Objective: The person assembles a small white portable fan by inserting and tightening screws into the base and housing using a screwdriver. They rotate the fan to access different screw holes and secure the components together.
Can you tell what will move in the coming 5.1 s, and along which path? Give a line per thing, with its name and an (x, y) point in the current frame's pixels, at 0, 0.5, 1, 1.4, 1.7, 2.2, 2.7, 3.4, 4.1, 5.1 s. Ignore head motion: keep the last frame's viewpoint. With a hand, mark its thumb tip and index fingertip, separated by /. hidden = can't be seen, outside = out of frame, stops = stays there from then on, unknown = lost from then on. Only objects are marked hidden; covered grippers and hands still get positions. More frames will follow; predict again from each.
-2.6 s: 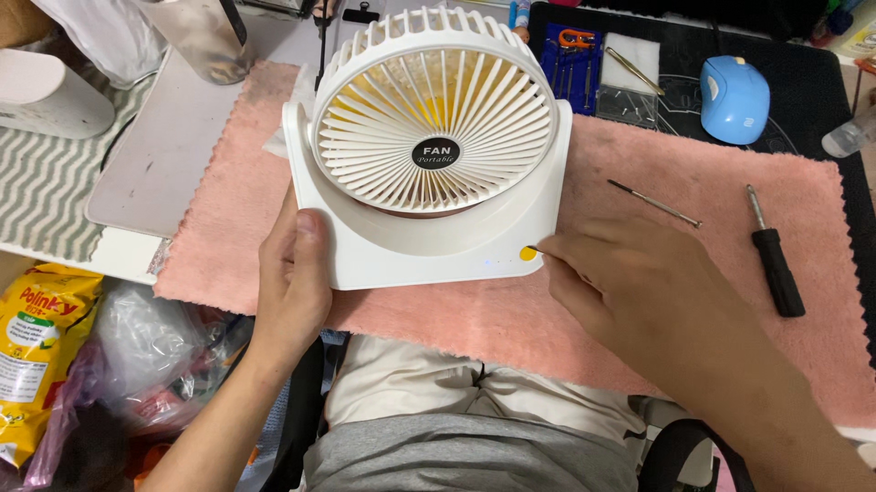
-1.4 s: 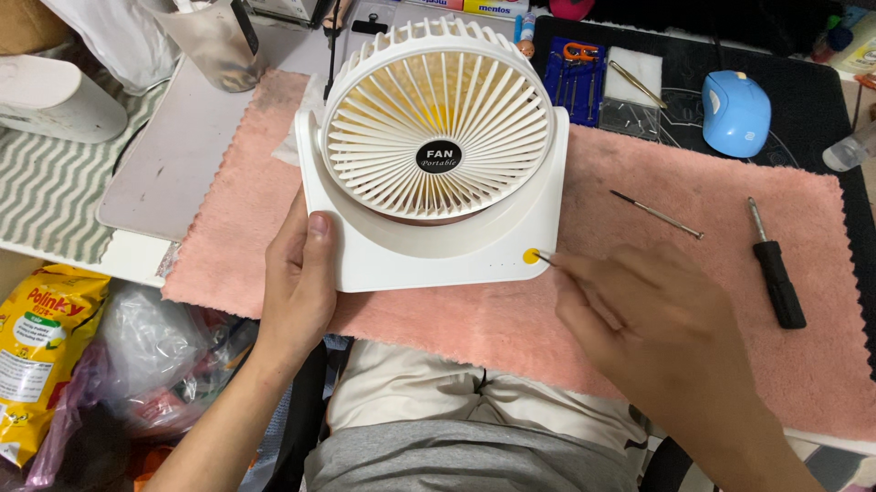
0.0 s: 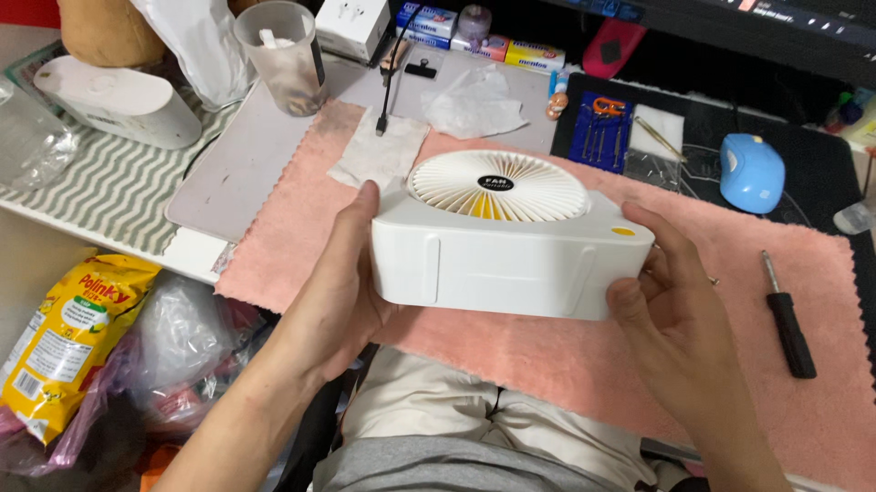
small white portable fan: (504, 232) (509, 236) (513, 239) (489, 229) (483, 232) (514, 246) (488, 243) (461, 242) stops
thin metal precision screwdriver: hidden hidden hidden (635, 280) (668, 269) (709, 255) (744, 243) (483, 311) (474, 299) (465, 265)
left hand: (372, 186)/(436, 202) (381, 196)/(445, 196) (366, 179)/(422, 224) (348, 175)/(415, 189) (446, 287)/(371, 149) (451, 285)/(405, 212) (437, 277)/(382, 217) (405, 263)/(419, 254) (477, 330)/(462, 243) (481, 333)/(418, 201)
right hand: (621, 280)/(624, 214) (644, 246)/(614, 207) (641, 252)/(620, 209) (612, 277)/(602, 210) (622, 273)/(597, 208) (636, 326)/(632, 309) (731, 278)/(736, 241) (493, 313)/(482, 306) (494, 305)/(494, 302) (486, 261)/(498, 263)

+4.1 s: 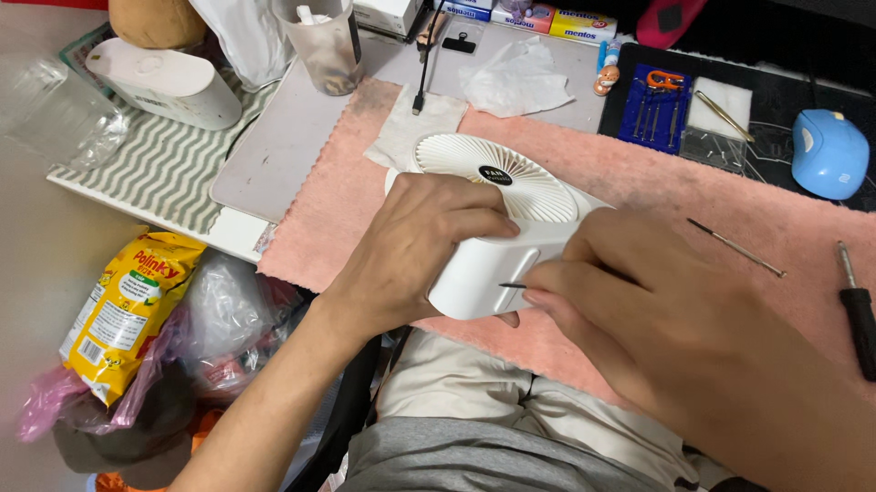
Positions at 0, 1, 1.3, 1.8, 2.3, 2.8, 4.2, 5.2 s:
small white portable fan: (509, 230) (509, 226) (506, 231) (548, 228) (567, 239) (576, 245) (562, 254) (623, 248)
thin metal precision screwdriver: (520, 286) (513, 250) (514, 256) (544, 272) (567, 298) (583, 301) (547, 283) (655, 331)
left hand: (518, 317)/(506, 226) (525, 322)/(462, 180) (532, 326)/(479, 186) (563, 325)/(521, 202) (571, 318)/(549, 233) (566, 332)/(529, 227) (556, 358)/(501, 209) (603, 325)/(577, 236)
right hand: (543, 293)/(543, 290) (536, 246)/(549, 249) (541, 250)/(546, 258) (580, 291)/(560, 285) (599, 322)/(589, 320) (617, 301)/(612, 300) (575, 283)/(571, 285) (684, 341)/(686, 335)

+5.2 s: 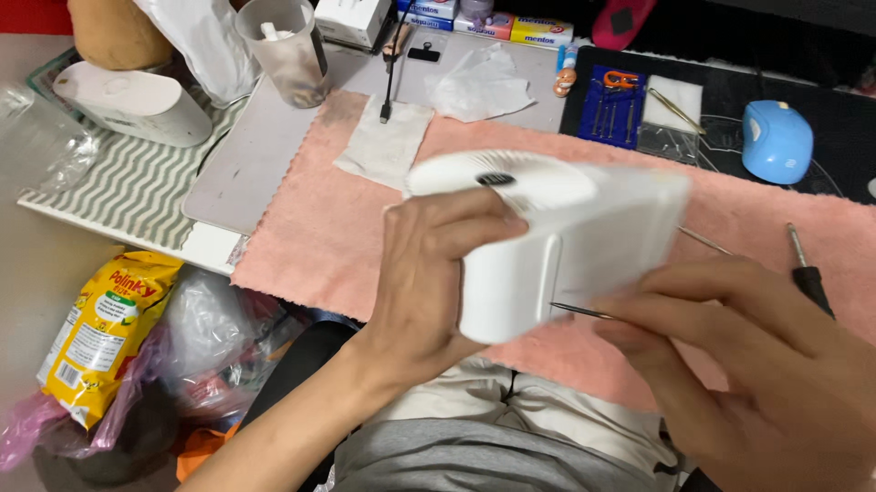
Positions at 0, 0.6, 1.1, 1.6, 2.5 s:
small white portable fan: (550, 235) (555, 200) (555, 155) (526, 173) (539, 160)
thin metal precision screwdriver: (594, 313) (646, 302) (691, 327) (691, 327) hidden
left hand: (537, 308)/(508, 226) (580, 270)/(523, 153) (547, 182)/(545, 142) (469, 234)/(514, 193) (491, 247)/(518, 192)
right hand: (613, 318)/(615, 313) (647, 314)/(650, 296) (623, 243)/(622, 192) (571, 227)/(606, 197) (592, 214)/(636, 164)

